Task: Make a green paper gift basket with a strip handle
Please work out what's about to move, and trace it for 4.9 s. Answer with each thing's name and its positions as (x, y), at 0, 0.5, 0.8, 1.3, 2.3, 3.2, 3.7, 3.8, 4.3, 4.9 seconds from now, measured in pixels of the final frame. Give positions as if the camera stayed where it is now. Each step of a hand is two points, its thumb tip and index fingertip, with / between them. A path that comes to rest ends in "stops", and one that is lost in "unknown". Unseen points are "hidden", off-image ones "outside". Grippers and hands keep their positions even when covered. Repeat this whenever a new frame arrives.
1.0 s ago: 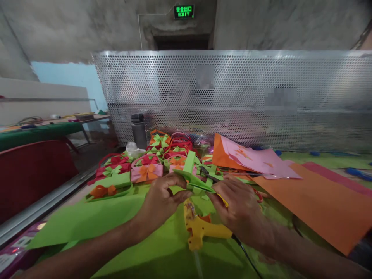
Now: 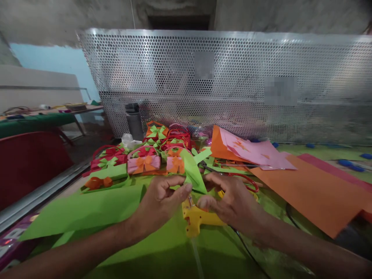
left hand: (192, 186)/(188, 201) (192, 181)/(190, 188) (193, 188)/(189, 194) (189, 184)/(189, 192) (200, 201)/(200, 209) (203, 206)/(213, 209) (202, 204)/(209, 209) (201, 204)/(206, 210) (201, 204)/(192, 219) (188, 200)/(182, 218)
right hand: (196, 197)/(202, 192) (208, 186)/(212, 198) (206, 187)/(212, 199) (207, 185)/(215, 194) (204, 184)/(216, 199) (204, 182)/(212, 196) (203, 186)/(213, 201) (203, 187)/(214, 201) (203, 191)/(211, 194) (199, 200)/(197, 203)

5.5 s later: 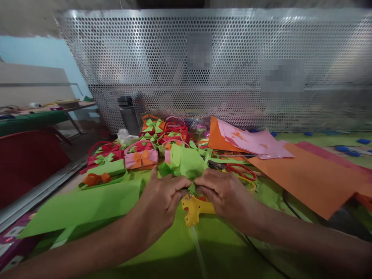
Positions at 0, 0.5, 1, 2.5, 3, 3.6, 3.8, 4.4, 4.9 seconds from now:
left hand: (182, 190)/(191, 197) (187, 188)/(190, 195) (190, 190)/(193, 182) (189, 187)/(198, 181) (186, 183)/(191, 175) (186, 186)/(188, 180) (186, 186)/(189, 182) (186, 189)/(190, 186) (184, 189)/(189, 189)
right hand: (201, 188)/(198, 198) (198, 190)/(199, 199) (197, 190)/(196, 198) (207, 180)/(201, 183) (206, 180)/(195, 180) (197, 190)/(197, 188) (198, 187)/(198, 191) (196, 190)/(198, 195) (200, 190)/(198, 192)

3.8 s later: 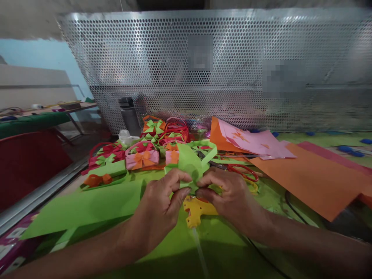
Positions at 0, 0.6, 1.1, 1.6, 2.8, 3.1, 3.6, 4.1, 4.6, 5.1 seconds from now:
left hand: (187, 188)/(190, 183) (187, 190)/(191, 187) (185, 190)/(190, 190) (185, 189)/(192, 182) (185, 183)/(188, 181) (185, 184)/(188, 181) (186, 187)/(192, 187) (186, 189)/(193, 191) (185, 188)/(194, 196) (187, 191)/(195, 199)
right hand: (199, 188)/(199, 192) (198, 191)/(199, 196) (201, 191)/(199, 193) (205, 188)/(199, 191) (208, 183)/(202, 193) (199, 190)/(198, 191) (203, 189)/(200, 196) (205, 190)/(204, 198) (198, 191)/(199, 196) (198, 192)/(196, 199)

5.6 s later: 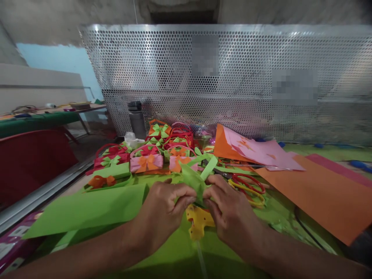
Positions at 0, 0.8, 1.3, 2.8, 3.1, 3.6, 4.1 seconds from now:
green folded paper basket: (195, 180) (195, 180) (195, 180) (193, 166) (190, 163) (191, 171) (184, 174)
left hand: (193, 195)/(197, 203) (189, 192)/(197, 200) (188, 189)/(196, 195) (177, 190)/(176, 167) (174, 184)/(172, 172) (175, 184)/(167, 153) (175, 185)/(167, 153)
right hand: (212, 198)/(206, 206) (219, 199)/(208, 205) (211, 194)/(206, 199) (215, 170)/(216, 175) (221, 177)/(210, 171) (207, 190)/(209, 184) (201, 196)/(203, 179)

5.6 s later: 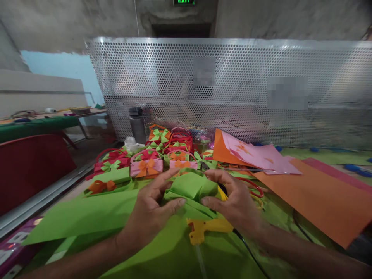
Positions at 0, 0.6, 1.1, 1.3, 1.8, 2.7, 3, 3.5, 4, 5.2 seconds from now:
green folded paper basket: (192, 192) (194, 196) (191, 194) (191, 198) (191, 211) (199, 206) (200, 205) (193, 205) (196, 208) (200, 200)
left hand: (186, 198)/(180, 169) (190, 201)/(186, 174) (185, 190)/(180, 171) (184, 189)/(179, 173) (186, 191)/(183, 182) (192, 215)/(202, 189) (194, 215)/(195, 185) (192, 203)/(185, 192) (193, 207)/(190, 184) (185, 198)/(186, 195)
right hand: (202, 198)/(204, 174) (204, 197)/(206, 202) (201, 205)/(199, 181) (201, 209)/(198, 191) (203, 210)/(197, 200) (212, 191)/(202, 183) (211, 187)/(202, 179) (202, 207)/(198, 193) (203, 200)/(206, 205) (208, 194)/(209, 199)

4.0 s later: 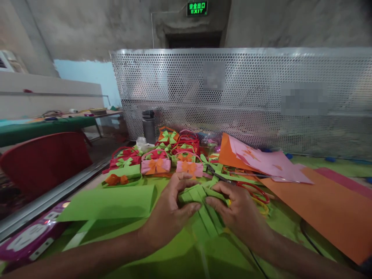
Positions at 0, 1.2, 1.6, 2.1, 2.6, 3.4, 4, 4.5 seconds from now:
green folded paper basket: (201, 204) (205, 197) (204, 197) (194, 180) (192, 179) (193, 178) (196, 180) (196, 181)
left hand: (199, 203)/(197, 182) (191, 194)/(192, 192) (194, 193)/(188, 198) (178, 177)/(171, 179) (178, 178)/(171, 183) (179, 183)/(173, 188) (182, 187)/(179, 191) (181, 187)/(175, 194)
right hand: (208, 197)/(211, 202) (213, 192)/(214, 197) (213, 193)/(211, 191) (220, 177)/(220, 184) (213, 187)/(211, 194) (211, 187)/(211, 189) (213, 187)/(216, 192) (214, 188)/(217, 193)

